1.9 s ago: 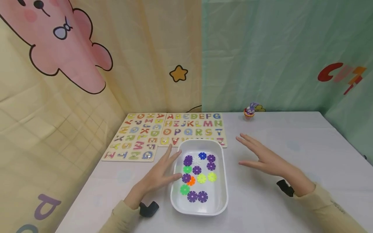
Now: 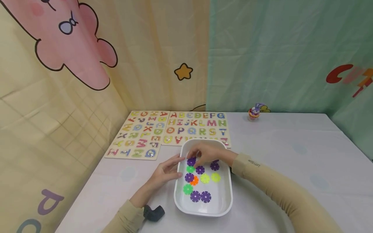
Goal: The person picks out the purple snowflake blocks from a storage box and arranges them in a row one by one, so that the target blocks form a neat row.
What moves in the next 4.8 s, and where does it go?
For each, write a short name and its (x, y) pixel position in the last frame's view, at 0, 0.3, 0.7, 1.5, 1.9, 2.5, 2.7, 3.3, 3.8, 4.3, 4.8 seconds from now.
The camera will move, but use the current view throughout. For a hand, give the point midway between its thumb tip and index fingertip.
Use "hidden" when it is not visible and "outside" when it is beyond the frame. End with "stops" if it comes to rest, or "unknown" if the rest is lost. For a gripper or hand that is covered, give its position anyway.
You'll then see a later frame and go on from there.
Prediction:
purple snowflake block: (191, 162) (192, 163) (193, 161) (217, 145) (234, 148) (238, 157) (238, 159) (237, 164) stops
right hand: (188, 164) (188, 164) (190, 163) (217, 145) (233, 149) (238, 158) (237, 160) (237, 164) (237, 166) (237, 166) (234, 155)

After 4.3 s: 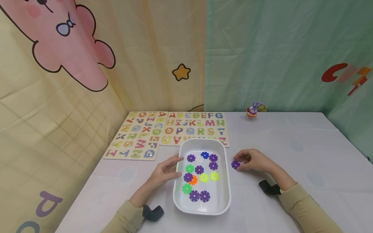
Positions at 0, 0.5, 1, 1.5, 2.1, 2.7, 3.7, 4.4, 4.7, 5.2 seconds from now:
purple snowflake block: (199, 170) (199, 170) (199, 170) (199, 170) (199, 170) (199, 170) (199, 169) (200, 168) (199, 167) (198, 161)
right hand: (235, 165) (232, 154) (212, 153) (201, 162) (198, 170) (198, 170) (197, 171) (199, 169) (198, 168) (195, 162)

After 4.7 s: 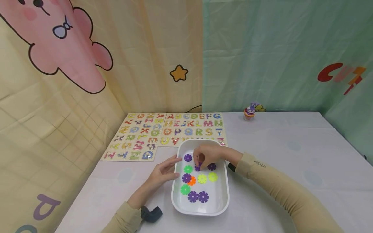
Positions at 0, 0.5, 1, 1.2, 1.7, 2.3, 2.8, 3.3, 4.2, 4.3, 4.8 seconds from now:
purple snowflake block: (198, 168) (196, 161) (208, 149) (220, 146) (240, 153) (244, 162) (244, 165) stops
right hand: (196, 169) (194, 162) (206, 150) (218, 147) (239, 153) (243, 163) (243, 165) (243, 166) (242, 164) (241, 160) (223, 151)

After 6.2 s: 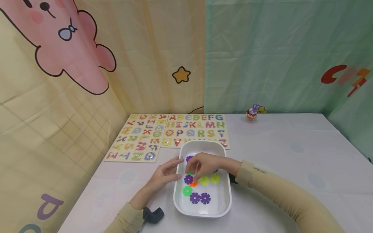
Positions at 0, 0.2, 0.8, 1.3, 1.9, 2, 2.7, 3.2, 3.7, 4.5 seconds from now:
purple snowflake block: (188, 179) (188, 179) (189, 181) (188, 181) (190, 180) (191, 177) (226, 155) (249, 159) (256, 165) (256, 167)
right hand: (188, 179) (189, 180) (189, 182) (187, 182) (189, 180) (190, 178) (226, 156) (250, 161) (258, 166) (258, 168)

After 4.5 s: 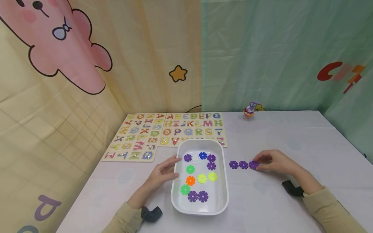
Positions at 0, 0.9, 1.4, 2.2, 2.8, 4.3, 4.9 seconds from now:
right hand: (255, 166) (255, 166) (255, 166) (246, 154) (213, 155) (207, 168) (203, 167)

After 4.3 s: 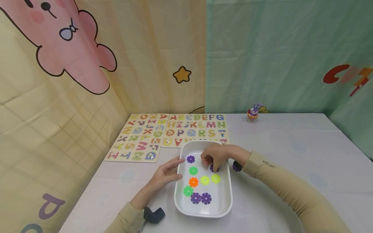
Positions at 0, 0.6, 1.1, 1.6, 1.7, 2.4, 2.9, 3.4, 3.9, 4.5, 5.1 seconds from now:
purple snowflake block: (213, 168) (209, 166) (203, 165) (202, 168) (202, 168) (203, 166) (211, 158) (233, 156) (253, 158) (265, 160) (267, 167)
right hand: (210, 170) (206, 168) (199, 167) (198, 171) (198, 171) (200, 171) (208, 162) (232, 159) (252, 161) (266, 162) (266, 169)

